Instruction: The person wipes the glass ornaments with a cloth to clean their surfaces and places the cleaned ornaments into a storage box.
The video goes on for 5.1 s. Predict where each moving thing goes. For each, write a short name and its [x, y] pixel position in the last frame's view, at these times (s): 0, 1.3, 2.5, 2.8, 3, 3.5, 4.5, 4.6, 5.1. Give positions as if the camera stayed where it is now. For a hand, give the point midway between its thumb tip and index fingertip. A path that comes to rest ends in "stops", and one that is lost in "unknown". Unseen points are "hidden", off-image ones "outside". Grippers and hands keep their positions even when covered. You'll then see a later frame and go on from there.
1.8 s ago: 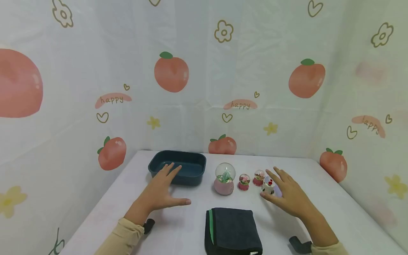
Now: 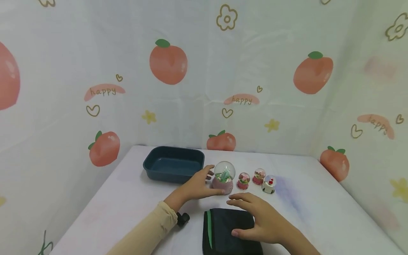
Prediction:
large snow globe with pink base: [224, 178] [224, 177] [223, 177] [219, 174] [218, 174] [211, 173] [204, 175] [204, 177] [207, 181]
dark cloth with green lining: [231, 232] [231, 232] [231, 232] [233, 235] [233, 235] [233, 235] [236, 223] [236, 218] [230, 209]
left hand: [218, 179] [223, 183] [222, 185] [219, 182] [217, 184] [213, 180] [199, 182] [199, 183] [201, 187]
right hand: [228, 219] [223, 231] [225, 236] [225, 236] [224, 237] [225, 236] [234, 224] [236, 218] [243, 196]

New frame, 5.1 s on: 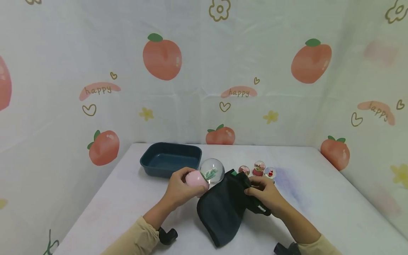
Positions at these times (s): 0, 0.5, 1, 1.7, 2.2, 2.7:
large snow globe with pink base: [206, 176] [196, 169] [197, 170] [198, 170] [199, 170] [195, 168]
dark cloth with green lining: [229, 203] [220, 217] [218, 216] [218, 217] [222, 203] [240, 183]
left hand: [199, 182] [192, 174] [193, 175] [193, 174] [190, 172] [187, 170]
right hand: [242, 190] [223, 202] [215, 214] [213, 218] [223, 207] [237, 183]

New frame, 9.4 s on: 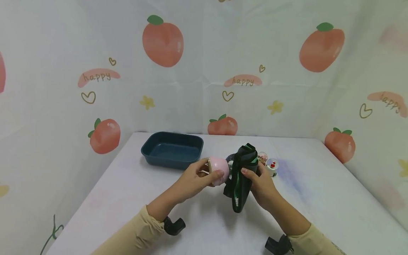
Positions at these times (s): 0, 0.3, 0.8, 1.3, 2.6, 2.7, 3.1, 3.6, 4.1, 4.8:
large snow globe with pink base: [226, 170] [227, 169] [229, 168] [226, 170] [228, 169] [227, 170] [227, 168] [226, 168] [224, 166] [209, 168]
left hand: [220, 171] [221, 170] [221, 169] [218, 169] [217, 167] [217, 170] [220, 170] [219, 169] [217, 168] [206, 155]
right hand: [242, 164] [242, 163] [246, 162] [243, 163] [244, 162] [243, 162] [243, 162] [243, 163] [244, 163] [249, 160]

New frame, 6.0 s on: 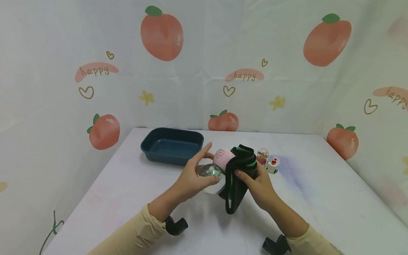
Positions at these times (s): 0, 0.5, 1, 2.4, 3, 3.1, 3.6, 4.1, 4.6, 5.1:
large snow globe with pink base: [217, 171] [224, 159] [224, 160] [233, 154] stops
dark cloth with green lining: [238, 176] [242, 173] [242, 171] stops
left hand: [214, 159] [217, 158] [213, 156] [215, 153] [217, 153] [218, 154] [225, 166] [216, 155] [218, 156] [219, 160]
right hand: [236, 166] [242, 160] [239, 163] [247, 160] [243, 162] stops

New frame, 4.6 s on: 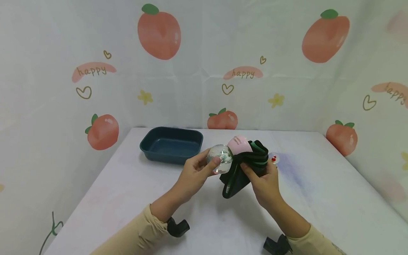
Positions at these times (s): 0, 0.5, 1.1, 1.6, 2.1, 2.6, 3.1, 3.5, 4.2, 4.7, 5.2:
left hand: [217, 155] [218, 159] [218, 159] [220, 164] [219, 164] [219, 165] [218, 156] [218, 160] [219, 165] [219, 163] [216, 162]

